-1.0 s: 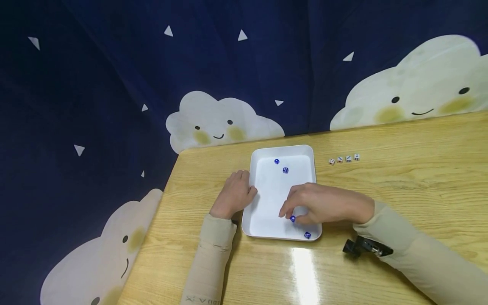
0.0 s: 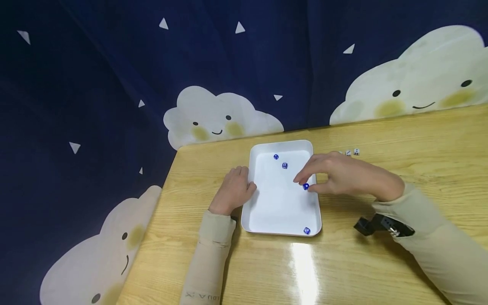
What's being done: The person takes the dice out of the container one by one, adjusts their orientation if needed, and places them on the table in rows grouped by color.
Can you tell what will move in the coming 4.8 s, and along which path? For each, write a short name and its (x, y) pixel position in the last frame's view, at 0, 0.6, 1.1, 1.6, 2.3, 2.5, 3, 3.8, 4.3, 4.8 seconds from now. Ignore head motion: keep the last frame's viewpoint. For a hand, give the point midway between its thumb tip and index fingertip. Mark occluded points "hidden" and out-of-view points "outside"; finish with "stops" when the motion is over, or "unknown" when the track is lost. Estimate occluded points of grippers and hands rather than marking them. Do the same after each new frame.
blue die: (306, 186) (314, 174) (322, 166) (329, 155) (339, 145) (341, 144) (346, 142) (349, 143) (353, 144) (357, 146)
right hand: (305, 188) (314, 176) (321, 167) (331, 157) (341, 146) (344, 143) (347, 140) (350, 141) (353, 142) (357, 143)

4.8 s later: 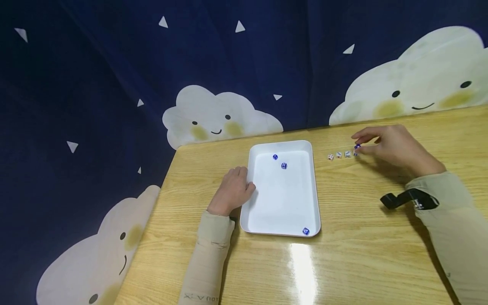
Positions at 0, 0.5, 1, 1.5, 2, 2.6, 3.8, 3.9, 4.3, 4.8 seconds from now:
blue die: (357, 147) (362, 148) (364, 150) stops
right hand: (357, 144) (360, 145) (362, 147) (362, 149) (361, 142) (344, 145) (308, 179) (305, 183) (298, 198) (296, 212)

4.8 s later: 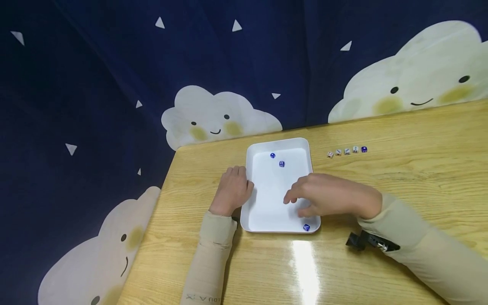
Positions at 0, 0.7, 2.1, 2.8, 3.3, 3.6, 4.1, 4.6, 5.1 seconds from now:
blue die: (307, 227) (307, 227) (303, 222) (302, 220) (301, 216) (299, 212) (302, 201) (306, 187) (314, 174)
right hand: (296, 210) (297, 220) (298, 225) (296, 223) (293, 216) (293, 212) (297, 201) (303, 190) (311, 175)

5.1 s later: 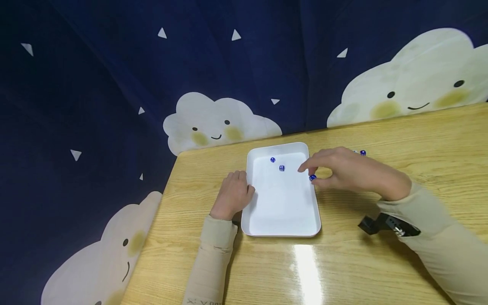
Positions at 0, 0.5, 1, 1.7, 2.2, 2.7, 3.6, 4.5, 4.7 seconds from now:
blue die: (313, 177) (321, 165) (326, 157) (337, 149) (345, 145) (350, 145) (361, 145) (369, 147) (369, 147)
right hand: (310, 179) (319, 164) (325, 155) (336, 147) (345, 142) (349, 143) (361, 142) (369, 144) (368, 145)

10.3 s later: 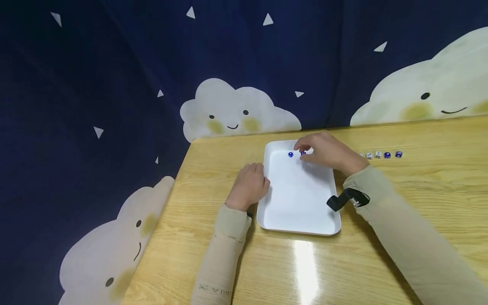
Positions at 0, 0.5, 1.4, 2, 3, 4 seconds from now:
blue die: (303, 153) (327, 148) (361, 150) (387, 151) (410, 151) (410, 151)
right hand: (301, 154) (323, 148) (357, 148) (381, 150) (406, 149) (406, 148)

